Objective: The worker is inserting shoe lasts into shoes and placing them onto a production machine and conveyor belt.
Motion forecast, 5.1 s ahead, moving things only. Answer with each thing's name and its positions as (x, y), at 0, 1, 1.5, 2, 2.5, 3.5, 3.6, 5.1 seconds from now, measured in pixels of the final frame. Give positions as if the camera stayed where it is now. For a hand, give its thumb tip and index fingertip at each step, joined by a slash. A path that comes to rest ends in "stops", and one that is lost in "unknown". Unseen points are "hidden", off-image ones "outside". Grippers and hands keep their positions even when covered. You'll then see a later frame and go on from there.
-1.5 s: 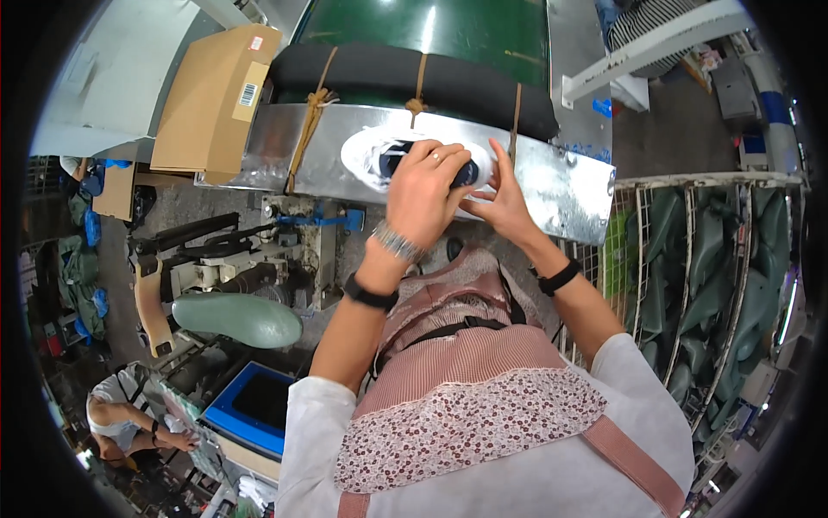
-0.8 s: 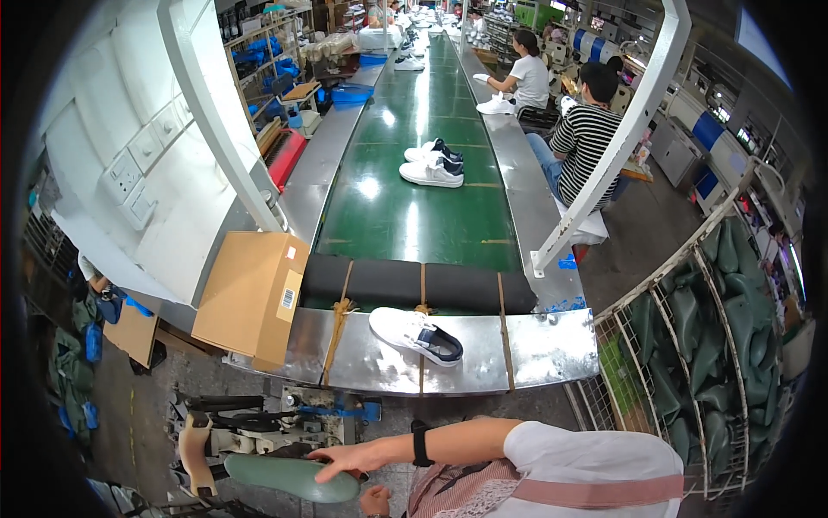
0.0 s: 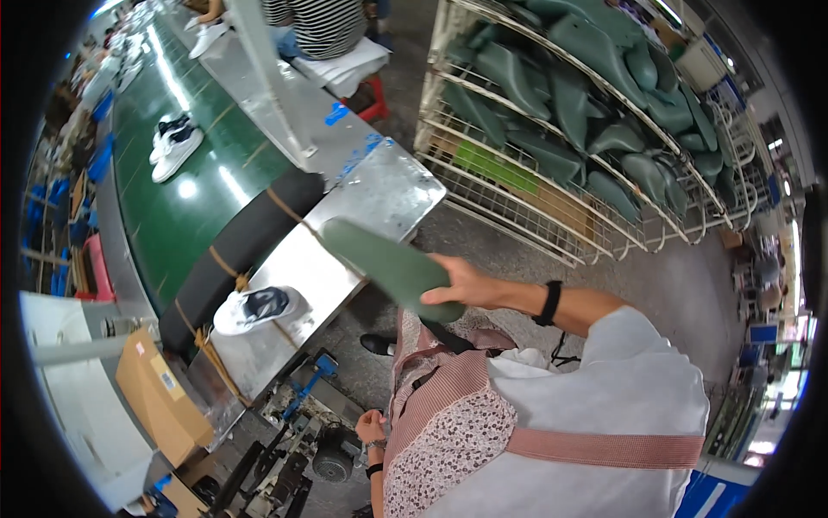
white sneaker with navy lining: hidden hidden outside outside outside outside outside (265, 479)
left hand: (375, 409)/(377, 409) (447, 449)/(446, 450) (466, 488)/(467, 484) (448, 470)/(450, 467) outside/(460, 516) outside outside (284, 480)/(281, 473)
right hand: (423, 305)/(408, 272) (447, 306)/(439, 302) (408, 395)/(399, 391) (398, 461)/(390, 461) (384, 409)/(378, 403) (367, 389)/(361, 382) (359, 399)/(352, 391) (268, 511)/(225, 494)

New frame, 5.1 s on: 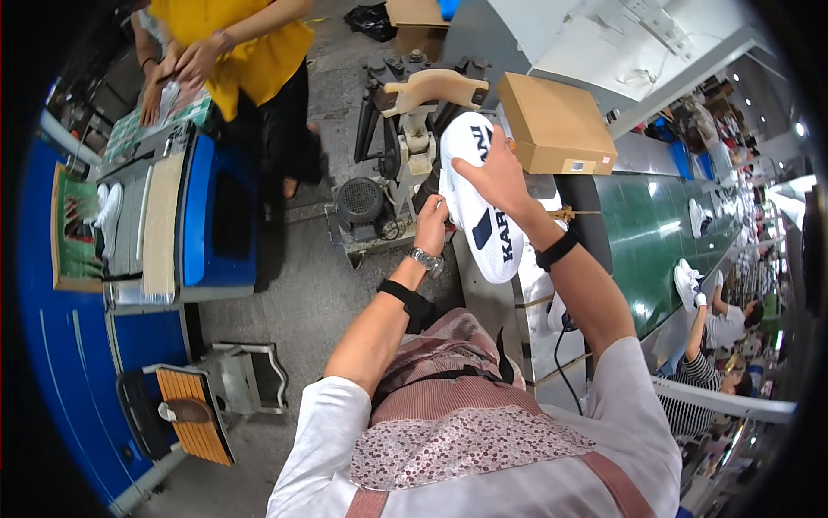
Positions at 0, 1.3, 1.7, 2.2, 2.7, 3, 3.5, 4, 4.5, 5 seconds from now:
white sneaker with navy lining: (560, 312) (560, 312) (560, 312) (560, 312) (569, 283) (548, 272) (645, 265) (652, 270) stops
white sneaker with navy lining: (483, 197) (464, 203) (486, 265) (481, 318) (521, 259) (519, 246) (626, 262) (639, 268) stops
green plastic shoe last: hidden hidden (464, 205) (464, 205) (464, 205) (464, 205) (464, 205) (464, 205) (466, 241) (470, 454)
left hand: (447, 198)/(453, 200) (435, 207)/(470, 195) (480, 298)/(480, 268) (476, 339)/(478, 291) (516, 307)/(521, 284) (454, 300)/(453, 291) (375, 341)/(370, 341) (369, 336)/(361, 333) (304, 306)/(301, 306) (363, 303)/(358, 300)
right hand: (457, 163)/(496, 130) (448, 187)/(491, 168) (486, 282)/(520, 241) (528, 325)/(533, 309) (565, 319)/(574, 312) (542, 294)/(542, 297) (661, 295)/(666, 299) (498, 225)/(471, 226) (462, 282)/(477, 227) (470, 453)/(464, 453)

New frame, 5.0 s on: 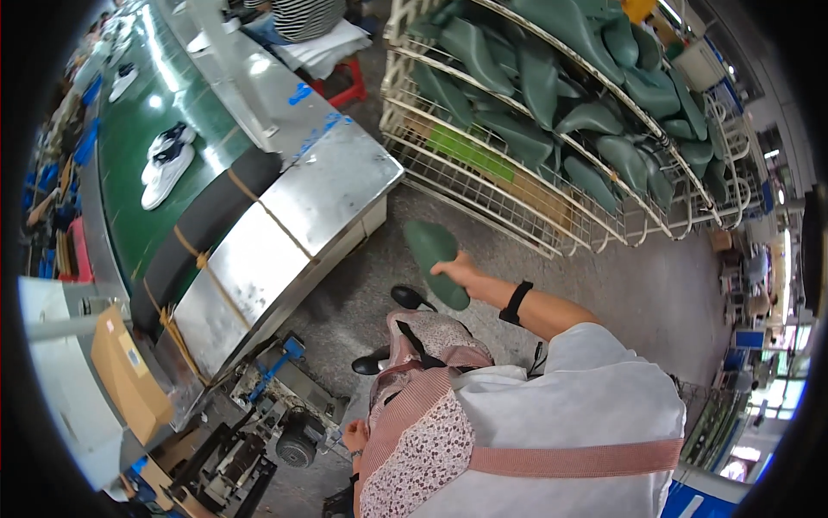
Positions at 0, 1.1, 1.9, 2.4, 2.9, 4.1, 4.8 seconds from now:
white sneaker with navy lining: hidden outside outside outside (241, 472) (223, 444) (226, 460)
left hand: (358, 419)/(360, 421) (437, 444)/(439, 444) outside outside (274, 472)/(276, 473) (234, 450)/(234, 441) (237, 447)/(242, 457)
right hand: (433, 270)/(442, 259) (386, 296)/(384, 292) (381, 331)/(385, 327) (316, 401)/(313, 384) (224, 450)/(225, 440) (226, 477)/(203, 460) (229, 483)/(199, 463)

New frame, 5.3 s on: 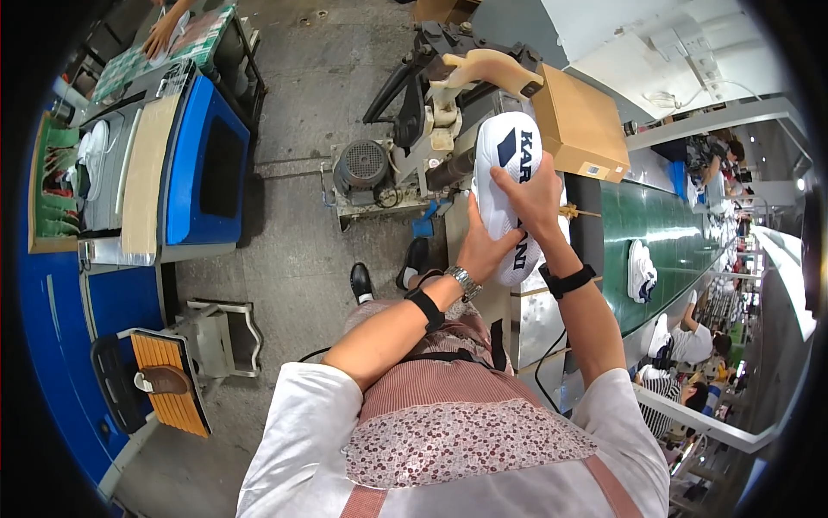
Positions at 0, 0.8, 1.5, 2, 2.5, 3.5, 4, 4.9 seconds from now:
white sneaker with navy lining: (510, 197) (507, 197) (501, 198) (502, 195) (504, 194) (449, 219) (439, 232) (480, 204)
green plastic shoe last: hidden hidden hidden hidden hidden (431, 178) (418, 191) hidden
left hand: (518, 232)/(473, 194) (510, 117)/(515, 120) (497, 94)/(499, 87) (494, 82)/(529, 47) (435, 73)/(440, 27) (517, 262)/(423, 237) (514, 288)/(430, 247) (504, 239)/(443, 194)
right hand: (495, 170)/(528, 157) (492, 173)/(521, 152) (490, 189)/(514, 147) (492, 197)/(514, 149) (498, 192)/(514, 147) (398, 201)/(396, 201) (395, 195)/(399, 193) (498, 173)/(484, 167)

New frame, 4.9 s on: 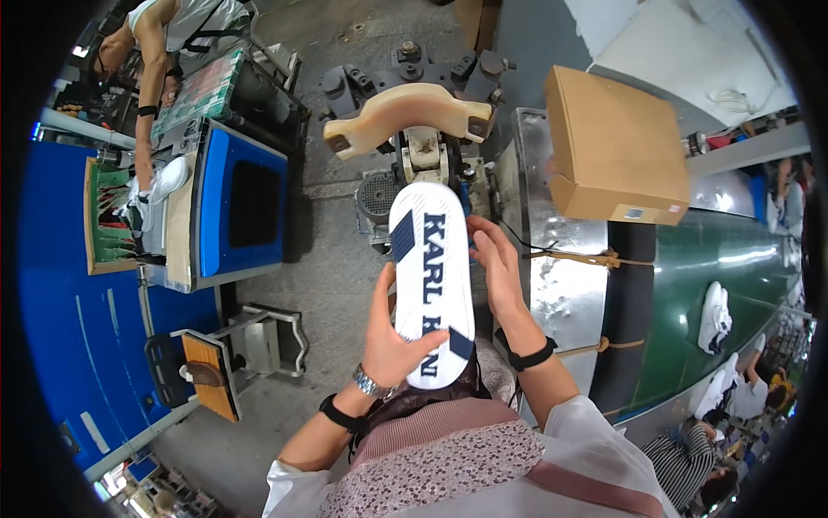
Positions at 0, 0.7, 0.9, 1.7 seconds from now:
white sneaker with navy lining: (431, 285) (453, 283) (453, 281) (451, 309)
left hand: (448, 332)/(392, 269) (449, 327)/(465, 305) (452, 326)/(466, 303) (446, 361)/(453, 325)
right hand: (478, 234)/(469, 222) (427, 269)/(486, 234) (427, 270)/(484, 237) (426, 325)/(490, 295)

